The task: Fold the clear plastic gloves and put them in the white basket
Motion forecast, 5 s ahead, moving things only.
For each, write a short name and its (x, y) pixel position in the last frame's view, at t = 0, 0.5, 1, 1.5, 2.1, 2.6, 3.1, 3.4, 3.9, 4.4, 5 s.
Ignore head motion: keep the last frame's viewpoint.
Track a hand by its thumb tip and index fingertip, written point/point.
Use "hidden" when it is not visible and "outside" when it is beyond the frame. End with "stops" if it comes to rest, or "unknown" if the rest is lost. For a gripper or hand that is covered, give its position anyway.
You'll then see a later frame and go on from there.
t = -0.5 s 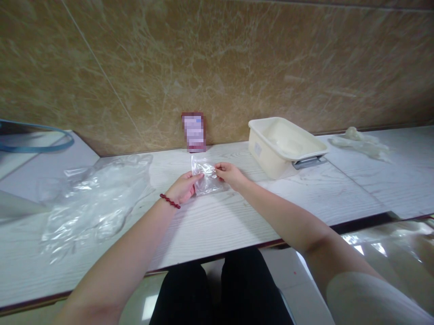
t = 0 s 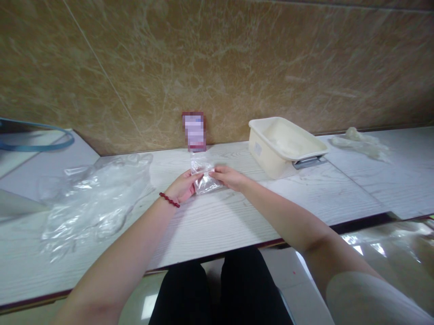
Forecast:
clear plastic glove: (206, 178) (209, 176) (209, 178) (230, 148) (282, 143) hidden hidden hidden hidden hidden hidden
clear plastic glove: hidden hidden hidden hidden hidden hidden hidden hidden (96, 198) (76, 216) (165, 243)
left hand: (205, 175)/(206, 170) (199, 175)/(199, 171) (207, 177)/(200, 174) (206, 178)/(203, 163) (205, 176)/(205, 167) (205, 176)/(206, 169) (207, 175)/(207, 170) (208, 184)/(211, 180) (93, 206)/(84, 209) (58, 198)/(74, 195) (173, 238)/(157, 240)
right hand: (208, 172)/(211, 175) (214, 169)/(213, 169) (213, 170)/(212, 172) (240, 146)/(237, 140) (286, 146)/(279, 137) (285, 149)/(279, 148) (290, 141)/(281, 142) (294, 121)/(287, 120) (249, 221)/(243, 216) (232, 239)/(228, 234) (171, 248)/(183, 217)

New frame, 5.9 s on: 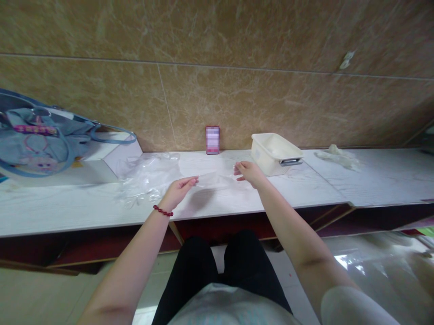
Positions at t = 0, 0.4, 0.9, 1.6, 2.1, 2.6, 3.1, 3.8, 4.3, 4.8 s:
clear plastic glove: (217, 181) (210, 184) (205, 188) (212, 154) (216, 176) (219, 178) (220, 179) (225, 180) stops
left hand: (196, 181)/(198, 178) (199, 179)/(205, 177) (208, 180)/(209, 178) (205, 157)/(203, 148) (206, 181)/(203, 173) (206, 175)/(206, 177) (209, 181)/(209, 180) (215, 176)/(215, 174) (215, 174)/(214, 172) (219, 184)/(220, 174)
right hand: (235, 162)/(234, 169) (221, 171)/(220, 163) (209, 188)/(207, 180) (226, 153)/(226, 152) (231, 186)/(228, 186) (231, 187)/(230, 186) (235, 189)/(232, 190) (234, 166)/(238, 164) (236, 165)/(238, 165) (237, 164)/(238, 166)

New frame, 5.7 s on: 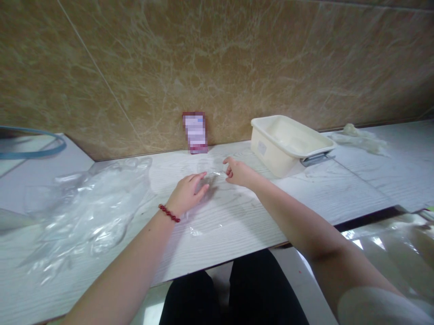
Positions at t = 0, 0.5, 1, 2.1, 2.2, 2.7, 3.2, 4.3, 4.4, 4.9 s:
clear plastic glove: (214, 191) (215, 193) (216, 193) (215, 194) (215, 194) (215, 194) (216, 194) (209, 197) stops
left hand: (208, 186)/(207, 174) (215, 195)/(213, 181) (216, 194)/(216, 184) (215, 195)/(215, 185) (215, 195)/(215, 185) (214, 195)/(215, 185) (214, 195)/(215, 184) (190, 203)/(192, 202) (188, 225)/(194, 219) (194, 231)/(199, 229)
right hand: (229, 179)/(222, 164) (227, 182)/(222, 174) (229, 179)/(224, 173) (221, 191)/(224, 175) (222, 191)/(225, 175) (225, 194)/(227, 179) (226, 191)/(230, 180) (235, 187)/(229, 183) (242, 206)/(233, 199) (249, 212)/(243, 213)

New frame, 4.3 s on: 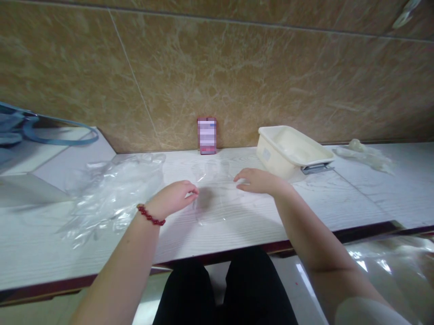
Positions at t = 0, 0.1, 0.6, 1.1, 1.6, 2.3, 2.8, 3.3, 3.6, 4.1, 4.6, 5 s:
clear plastic glove: (216, 192) (216, 192) (217, 195) (221, 196) (221, 203) (220, 194) (217, 178) stops
left hand: (199, 196)/(200, 196) (197, 213)/(201, 210) (201, 220)/(205, 219) (206, 226)/(209, 220) (205, 242)/(211, 233) (203, 206)/(204, 205) (201, 177)/(201, 175) (203, 184)/(199, 177) (201, 186)/(201, 184) (193, 179)/(188, 173) (192, 173)/(189, 169) (201, 175)/(196, 169)
right hand: (239, 186)/(234, 182) (244, 203)/(236, 197) (250, 209)/(244, 209) (253, 208)/(248, 206) (248, 220)/(243, 220) (246, 202)/(242, 200) (234, 178)/(235, 182) (232, 178)/(235, 183) (231, 178)/(235, 182) stops

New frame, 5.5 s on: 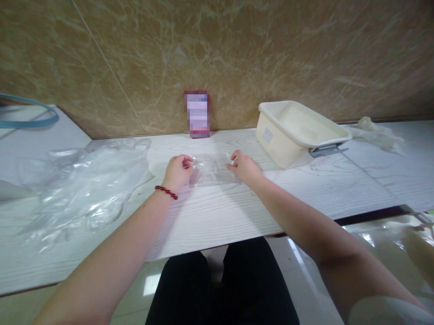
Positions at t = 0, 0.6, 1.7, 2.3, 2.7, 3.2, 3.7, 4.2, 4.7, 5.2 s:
clear plastic glove: (211, 169) (208, 170) (211, 171) (208, 171) (217, 174) (221, 174) (220, 175) (226, 169) (213, 157) (211, 181)
left hand: (191, 168)/(193, 162) (191, 170)/(193, 163) (211, 177)/(206, 164) (184, 174)/(182, 167) (204, 189)/(206, 182) (225, 195)/(220, 174) (222, 190)/(218, 172) (216, 177)/(218, 166) (202, 143)/(217, 146) (201, 171)/(211, 170)
right hand: (227, 166)/(232, 159) (217, 168)/(218, 159) (215, 175)/(216, 159) (214, 174)/(218, 158) (242, 172)/(238, 171) (240, 185)/(233, 182) (240, 178)/(228, 175) (234, 171)/(230, 168) (247, 141)/(227, 153) (223, 173)/(221, 172)

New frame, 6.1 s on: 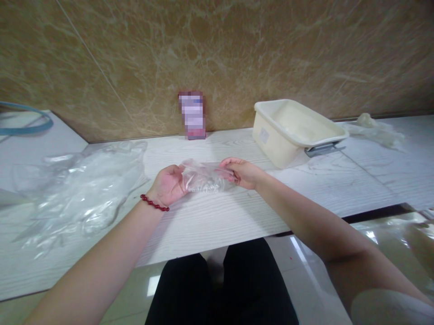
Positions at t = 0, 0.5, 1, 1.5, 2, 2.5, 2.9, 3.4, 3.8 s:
clear plastic glove: (205, 177) (208, 175) (206, 176) (201, 160) (200, 159) (207, 171) (206, 170) (207, 176) (205, 176)
left hand: (188, 169)/(197, 162) (195, 173)/(200, 163) (194, 170)/(203, 170) (192, 167)/(190, 159) (195, 167)/(193, 158) (195, 168)/(200, 171) (198, 172)/(199, 169) (193, 172)/(197, 170) (201, 173)/(201, 170)
right hand: (224, 166)/(222, 165) (225, 167)/(223, 165) (219, 171)/(219, 167) (223, 157)/(219, 162) (200, 165)/(202, 165) (209, 172)/(210, 172) (210, 170)/(209, 168) (214, 165)/(216, 165) (216, 162)/(215, 162)

